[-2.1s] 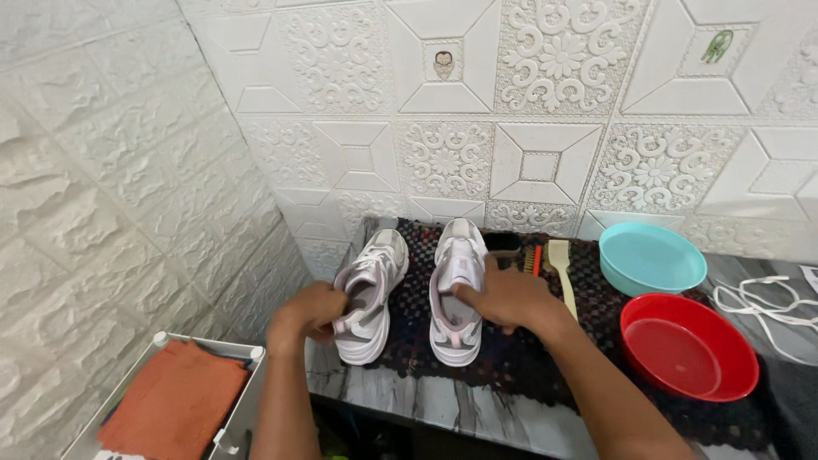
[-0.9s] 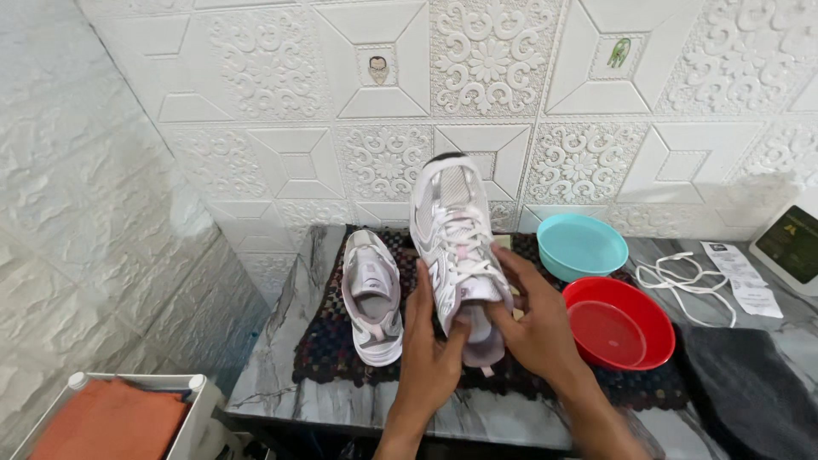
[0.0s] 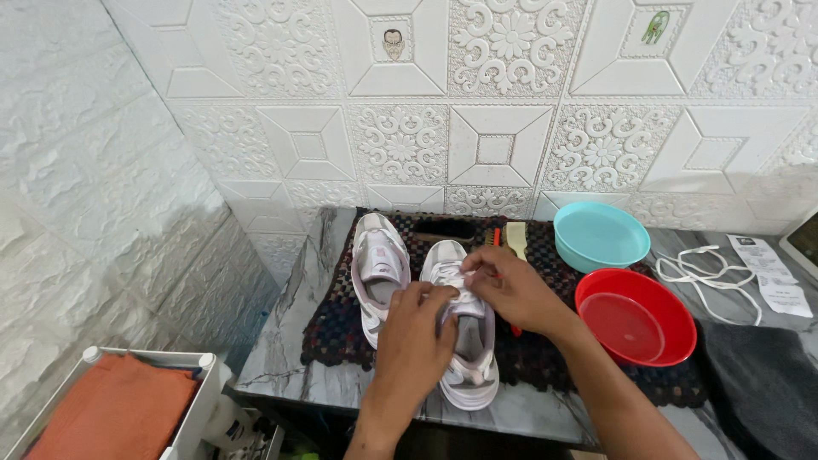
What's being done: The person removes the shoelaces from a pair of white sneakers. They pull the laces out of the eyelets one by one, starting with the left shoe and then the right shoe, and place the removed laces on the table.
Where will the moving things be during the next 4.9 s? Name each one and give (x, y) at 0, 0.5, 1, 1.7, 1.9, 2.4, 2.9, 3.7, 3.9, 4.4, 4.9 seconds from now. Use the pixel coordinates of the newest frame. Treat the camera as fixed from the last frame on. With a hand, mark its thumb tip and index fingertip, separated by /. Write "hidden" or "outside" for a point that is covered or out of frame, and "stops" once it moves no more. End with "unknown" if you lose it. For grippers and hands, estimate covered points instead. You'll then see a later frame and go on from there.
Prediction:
white and lilac sneaker: (463, 322) (464, 331) (467, 329) (472, 329) (467, 327) (468, 329) (468, 329) (461, 308) (464, 252) (453, 245) (437, 247)
white shoelace: (452, 279) (455, 283) (463, 283) (482, 279) (478, 272) (462, 287) (466, 293) (462, 272) (481, 240) (486, 253) (467, 258)
left hand: (452, 325)/(458, 301) (455, 312)/(452, 306) (451, 315)/(459, 299) (465, 314)/(475, 301) (453, 319)/(461, 294) (458, 280)/(459, 268) (426, 284)/(415, 236) (447, 289)/(441, 310) (440, 261)/(417, 252) (407, 228)/(445, 220) (403, 233)/(428, 219)
right hand: (471, 286)/(465, 282) (463, 317)/(469, 309) (476, 290)/(466, 286) (535, 238)/(520, 237) (635, 154)/(606, 151) (474, 317)/(451, 261) (496, 273)/(490, 258) (501, 290)/(493, 280) (519, 267)/(507, 234) (561, 266)/(550, 285) (495, 273)/(492, 275)

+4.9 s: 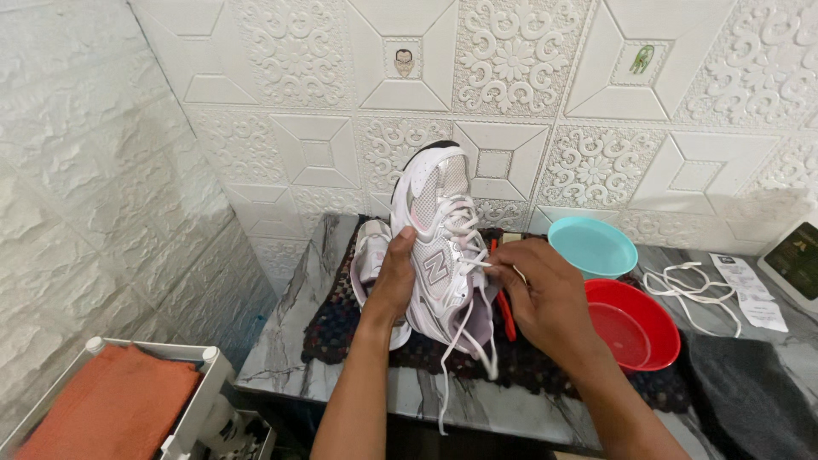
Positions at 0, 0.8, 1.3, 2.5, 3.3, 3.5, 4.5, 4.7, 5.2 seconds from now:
white and lilac sneaker: (441, 247) (428, 235) (407, 230) (437, 237) (443, 248) (434, 243) (426, 232) (413, 233) (408, 238)
white shoelace: (470, 256) (466, 256) (450, 252) (472, 250) (482, 256) (477, 248) (464, 254) (452, 244) (441, 252)
left hand: (410, 233)/(432, 223) (404, 239)/(405, 208) (387, 235)/(379, 205) (403, 247)/(408, 235) (418, 246)/(419, 237) (409, 243)/(417, 230) (408, 244)/(399, 217) (410, 252)/(398, 224) (390, 254)/(384, 212)
right hand: (496, 271)/(493, 272) (511, 255)/(507, 271) (514, 260)/(515, 275) (542, 212)/(543, 208) (569, 183)/(558, 179) (535, 211)/(523, 187) (485, 253)/(494, 243) (461, 264)/(469, 258) (459, 280)/(447, 266)

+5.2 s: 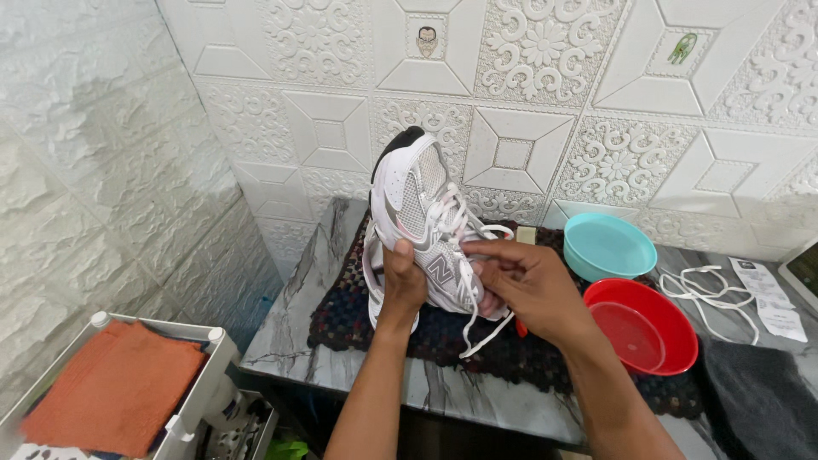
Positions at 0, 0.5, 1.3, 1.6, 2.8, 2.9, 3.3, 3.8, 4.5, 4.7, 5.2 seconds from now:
white and lilac sneaker: (426, 226) (435, 232) (464, 241) (472, 231) (481, 234) (484, 229) (469, 250) (461, 253) (440, 237) (439, 237) (446, 244)
white shoelace: (459, 243) (463, 233) (490, 243) (503, 264) (508, 248) (512, 238) (494, 256) (494, 284) (482, 260) (460, 266) (462, 264)
left hand: (406, 242)/(399, 198) (414, 245)/(411, 197) (450, 240)/(446, 225) (467, 240)/(453, 200) (492, 303)/(448, 200) (483, 323)/(449, 203) (434, 216)/(466, 210) (444, 211)/(459, 218) (404, 202)/(440, 193) (398, 205)/(425, 191) (412, 211)/(439, 200)
right hand: (476, 273)/(464, 258) (471, 244)/(459, 238) (495, 250)/(491, 253) (512, 261)/(517, 271) (530, 232)/(529, 230) (537, 227)/(537, 216) (524, 239)/(521, 208) (513, 232)/(503, 207) (536, 281)/(522, 337) (487, 275)/(473, 256) (475, 276)/(477, 280)

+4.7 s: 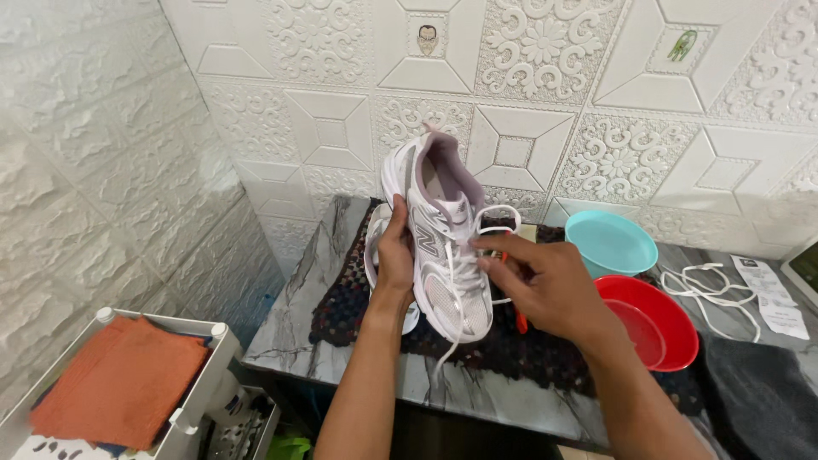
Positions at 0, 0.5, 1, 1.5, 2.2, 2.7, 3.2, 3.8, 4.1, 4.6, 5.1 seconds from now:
white and lilac sneaker: (441, 235) (448, 242) (414, 209) (426, 218) (425, 222) (436, 229) (412, 217) (400, 213) (387, 199) (388, 208) (416, 220)
white shoelace: (461, 263) (464, 262) (451, 235) (448, 247) (456, 249) (473, 264) (451, 264) (461, 280) (443, 251) (432, 260) (459, 322)
left hand: (400, 203)/(427, 189) (414, 208)/(441, 198) (375, 176)/(402, 163) (397, 178)/(420, 176) (398, 182)/(431, 184) (401, 194)/(431, 191) (372, 198)/(402, 177) (390, 234)/(380, 207) (346, 205)/(345, 182) (343, 193)/(365, 171) (382, 204)/(405, 183)
right hand: (489, 272)/(475, 253) (476, 273)/(478, 278) (515, 269)/(515, 271) (447, 247)/(457, 243) (458, 243)/(455, 223) (492, 223)/(497, 232) (438, 262)/(456, 254) (456, 215)/(454, 218) (446, 273)/(439, 285) (444, 322)/(459, 341) (463, 258)/(443, 253)

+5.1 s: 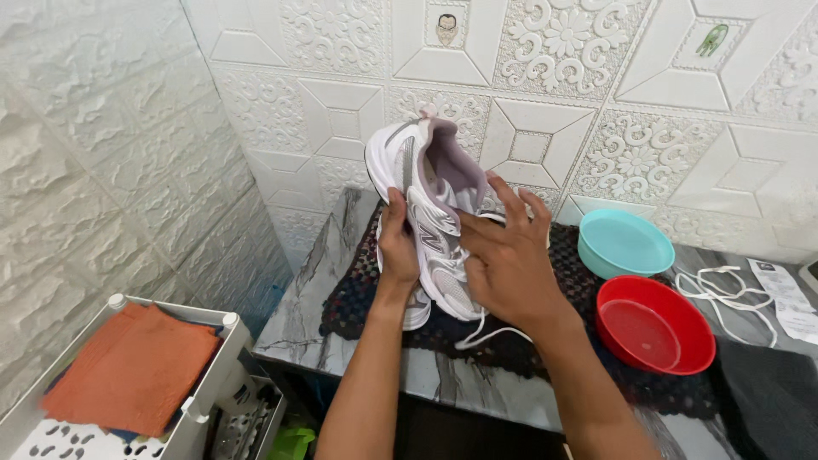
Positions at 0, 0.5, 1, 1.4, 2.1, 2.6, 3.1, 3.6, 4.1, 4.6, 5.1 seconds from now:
white and lilac sneaker: (432, 215) (427, 210) (390, 193) (405, 209) (450, 225) (446, 219) (397, 198) (417, 203) (386, 192) (430, 209) (421, 199)
white shoelace: (476, 319) (477, 276) (457, 257) (454, 265) (485, 300) (483, 311) (462, 264) (460, 265) (454, 274) (451, 282) (458, 257)
left hand: (398, 197)/(422, 176) (393, 218)/(396, 182) (346, 194)/(352, 165) (351, 187)/(380, 163) (413, 189)/(434, 176) (415, 183)/(424, 166) (351, 183)/(367, 160) (371, 192)/(383, 160) (334, 190)/(347, 160) (390, 181)/(414, 161) (377, 178)/(408, 162)
right hand: (481, 255)/(460, 250) (468, 222)/(480, 236) (477, 348)/(488, 358) (496, 258)/(501, 249) (478, 261)/(487, 257) (469, 269)/(472, 270) (512, 349)/(519, 366) (455, 257)/(470, 246) (543, 323)/(542, 333) (463, 241)/(459, 230) (491, 285)/(509, 299)

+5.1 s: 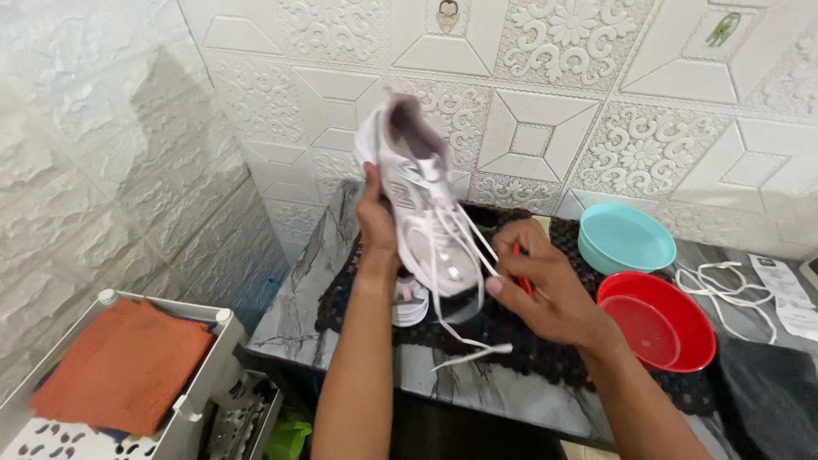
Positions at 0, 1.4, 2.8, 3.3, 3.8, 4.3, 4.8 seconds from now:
white and lilac sneaker: (418, 195) (442, 205) (432, 209) (415, 200) (401, 193) (420, 196) (380, 176)
white shoelace: (455, 256) (457, 274) (466, 245) (468, 250) (455, 238) (475, 266) (452, 235)
left hand: (373, 173)/(404, 156) (402, 177)/(429, 157) (393, 175)/(411, 160) (370, 179)/(371, 148) (356, 176)/(344, 150) (379, 195)/(358, 159) (335, 179)/(326, 169)
right hand: (489, 284)/(507, 299) (480, 250)/(481, 237) (494, 242)/(496, 245) (485, 240)/(486, 250) (465, 255)/(465, 270) (477, 230)/(488, 255) (491, 304)/(483, 309)

